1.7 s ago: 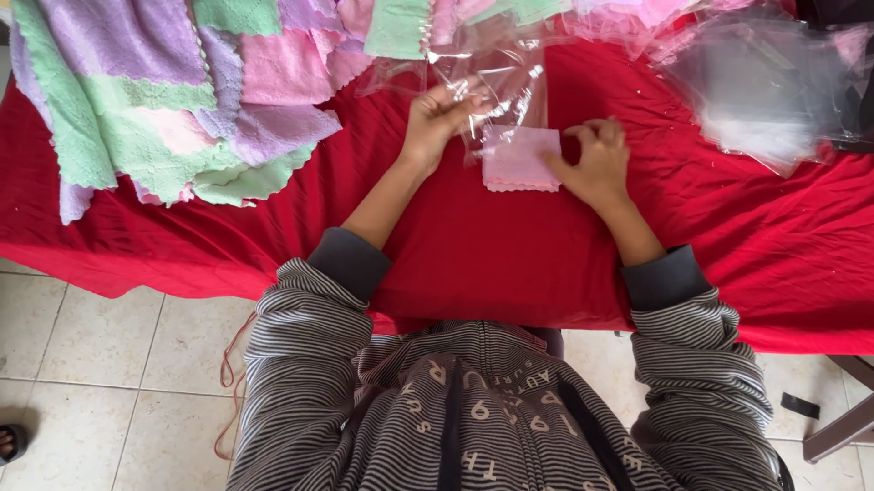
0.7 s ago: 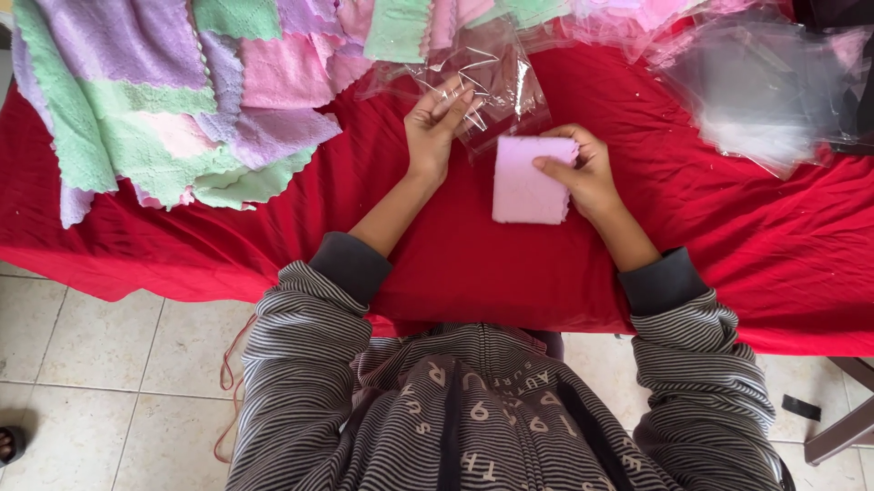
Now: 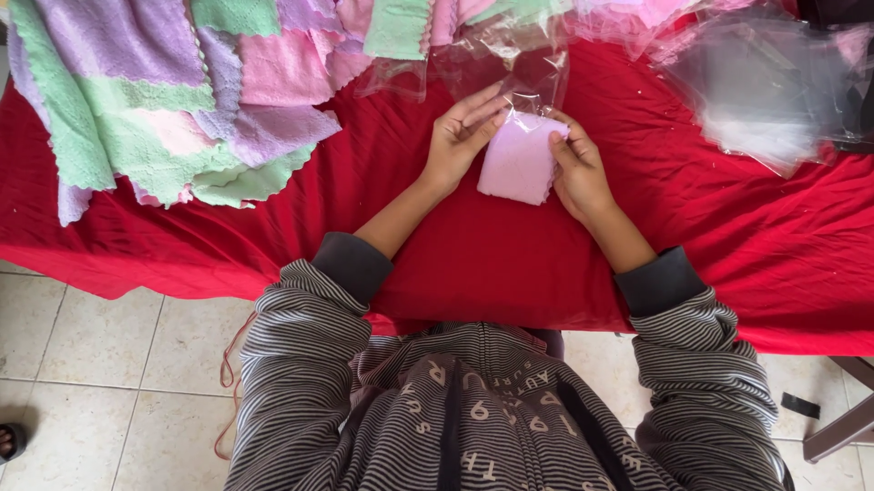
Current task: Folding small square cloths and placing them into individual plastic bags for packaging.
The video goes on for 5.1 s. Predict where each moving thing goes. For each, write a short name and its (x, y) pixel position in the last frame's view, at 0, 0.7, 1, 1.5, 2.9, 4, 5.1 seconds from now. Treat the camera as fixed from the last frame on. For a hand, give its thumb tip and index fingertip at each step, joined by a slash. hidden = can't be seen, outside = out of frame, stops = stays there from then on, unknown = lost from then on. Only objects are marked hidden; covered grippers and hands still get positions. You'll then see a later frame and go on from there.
folded lavender cloth: (520, 158) (532, 152) (519, 117) (520, 107) (494, 59) outside outside
clear plastic bag: (508, 75) (510, 79) (474, 84) (500, 83) (495, 79) (436, 27) (436, 27)
pink and lavender two-sided cloth: (122, 37) (122, 37) (122, 37) (122, 37) (122, 37) (124, 14) (181, 4)
left hand: (499, 123)/(497, 85) (512, 132)/(510, 106) (494, 111)/(498, 102) (521, 136)/(524, 127) (478, 103)/(448, 83) (210, 43)/outside outside
right hand: (552, 135)/(548, 112) (565, 124)/(566, 121) (568, 122)/(560, 115) (547, 132)/(543, 125) (553, 134)/(557, 120) (554, 137)/(552, 126) (550, 143)/(547, 126)

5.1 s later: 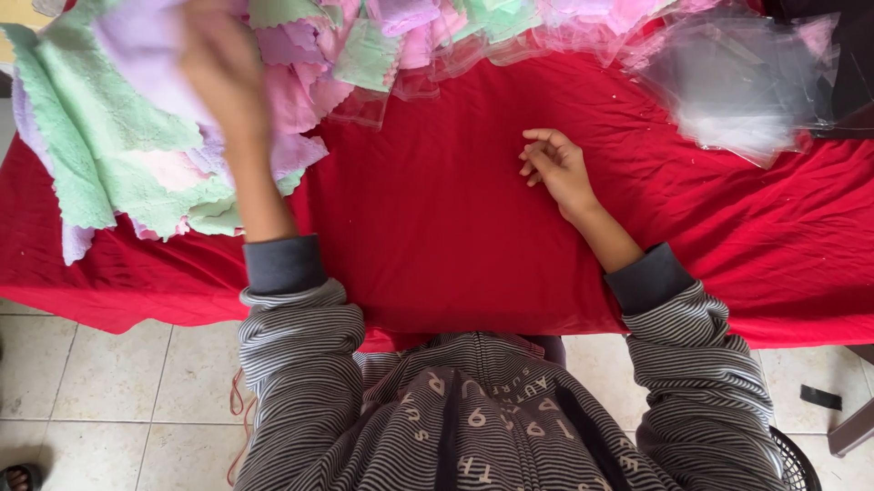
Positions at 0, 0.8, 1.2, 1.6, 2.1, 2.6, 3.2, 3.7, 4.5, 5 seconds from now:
pink and lavender two-sided cloth: (157, 52) (448, 216) (496, 180) (504, 167) stops
left hand: (216, 29)/(227, 17) (493, 171)/(505, 163) (396, 150)/(404, 123) (407, 120)/(406, 116) (481, 161)/(483, 137) (477, 157)/(471, 119) (507, 196)/(506, 158) (451, 129)/(434, 99) (445, 136)/(445, 108) (385, 183)/(424, 144)
right hand: (528, 151)/(523, 135) (505, 192)/(506, 177) (601, 182)/(609, 169) (579, 132)/(602, 116) (525, 151)/(520, 121) (544, 147)/(557, 115) (505, 181)/(499, 149) (571, 136)/(590, 109) (588, 126)/(609, 103) (599, 190)/(579, 118)

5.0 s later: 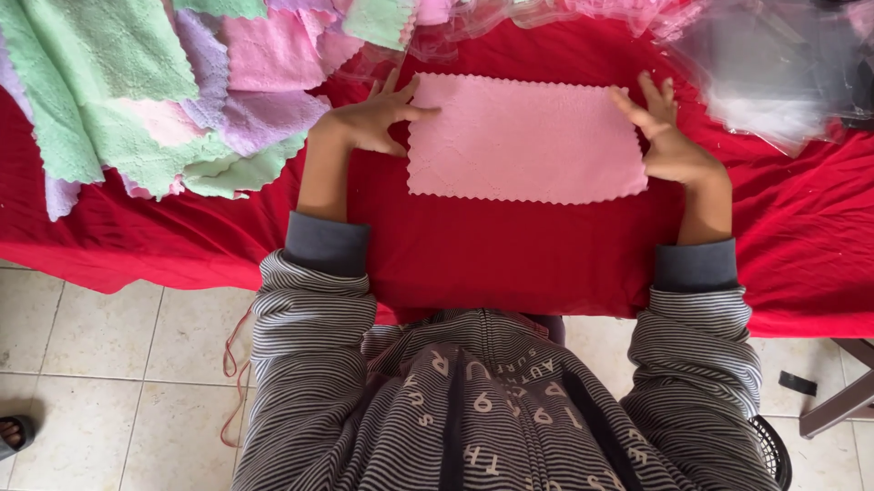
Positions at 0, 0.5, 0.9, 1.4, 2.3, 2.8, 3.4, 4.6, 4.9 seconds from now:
pink and lavender two-sided cloth: (524, 139) (552, 115) (520, 128) (515, 133) (518, 134) (518, 134) (518, 134) (540, 137) (543, 135)
left hand: (398, 153)/(441, 113) (423, 100)/(426, 105) (425, 92)/(403, 92) (421, 97)/(425, 58) (462, 98)/(448, 64) (503, 130)/(498, 88) (436, 104)/(395, 74) (514, 147)/(527, 89) (525, 152)/(531, 84)
right hand: (623, 174)/(610, 94) (710, 103)/(696, 94) (643, 81)/(641, 82) (625, 92)/(634, 70) (605, 110)/(626, 83) (559, 131)/(563, 97) (618, 120)/(639, 102) (550, 119)/(530, 114) (546, 116)/(523, 120)

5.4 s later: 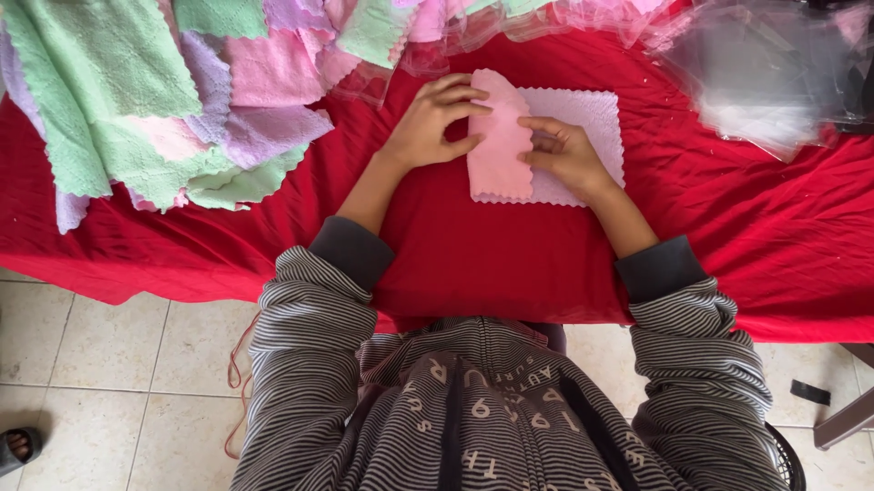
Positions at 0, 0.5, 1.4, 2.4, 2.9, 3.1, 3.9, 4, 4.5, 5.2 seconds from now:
pink and lavender two-sided cloth: (539, 145) (543, 144) (544, 148) (544, 148) (546, 147) (537, 144) (510, 143) stops
left hand: (483, 138)/(493, 114) (487, 179)/(498, 118) (486, 202)/(494, 91) (506, 209)/(516, 124) (505, 194)/(519, 119) (514, 143)/(518, 113) (493, 131)/(495, 115) (490, 131)/(493, 112) (501, 171)/(510, 134) (499, 206)/(510, 132)
right hand: (519, 157)/(517, 120) (524, 168)/(532, 109) (495, 165)/(507, 115) (509, 157)/(515, 118) (596, 145)/(620, 100) (571, 133)/(577, 85) (533, 135)/(518, 105) (531, 134)/(516, 110) (514, 167)/(519, 116) (516, 151)/(508, 113)

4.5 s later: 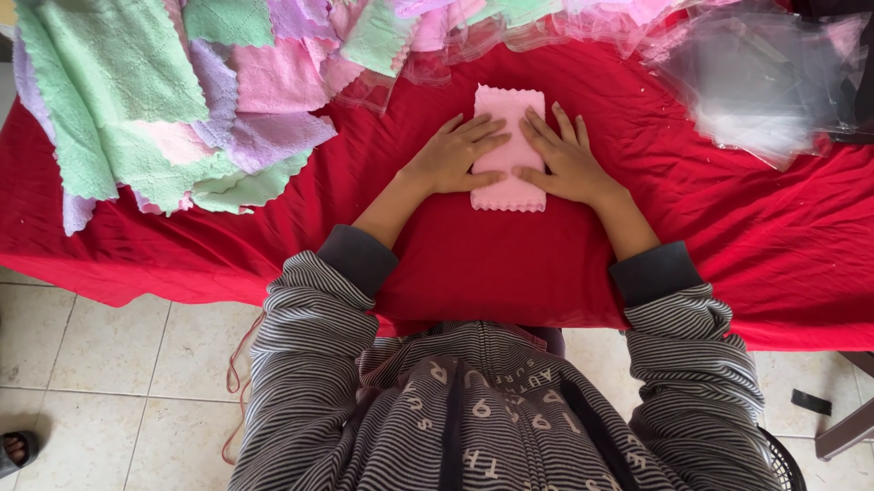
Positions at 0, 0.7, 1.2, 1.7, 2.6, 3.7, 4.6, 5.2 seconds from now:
left hand: (502, 178)/(510, 142) (499, 213)/(511, 140) (498, 215)/(511, 139) (494, 197)/(510, 135) (492, 140)/(485, 142) (506, 177)/(524, 140) (491, 134)/(480, 108) (518, 185)/(540, 155)
right hand: (514, 174)/(519, 125) (516, 159)/(509, 122) (541, 134)/(539, 104) (525, 184)/(505, 161) (534, 136)/(537, 135) (509, 177)/(509, 122) (539, 141)/(555, 114) (696, 117)/(725, 106)

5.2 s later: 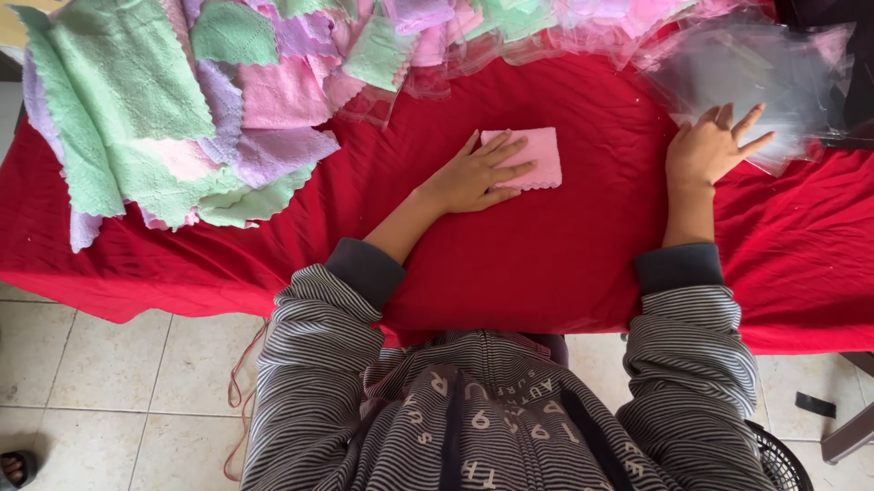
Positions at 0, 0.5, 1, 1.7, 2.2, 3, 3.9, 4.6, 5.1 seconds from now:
pink and lavender two-sided cloth: (522, 160) (522, 160) (522, 160) (522, 160) (522, 160) (522, 160) (522, 160) (524, 145) (556, 148)
clear plastic bag: (737, 93) (695, 72) (541, 111) (511, 105) (492, 137) (490, 230) (501, 102) (466, 82) (468, 86)
left hand: (517, 192)/(538, 163) (518, 183)/(531, 155) (500, 123)/(518, 116) (486, 115)/(487, 104) (476, 117)/(481, 116) (508, 192)/(511, 191) (514, 155)/(522, 131) (468, 108)/(474, 97) (484, 117)/(491, 108)
right hand: (689, 123)/(717, 112) (666, 99)/(656, 103) (588, 141)/(576, 160) (582, 142)/(550, 136) (606, 125)/(578, 103) (527, 187)/(506, 166) (557, 134)/(560, 128) (543, 149)/(560, 125) (574, 131)/(584, 112)

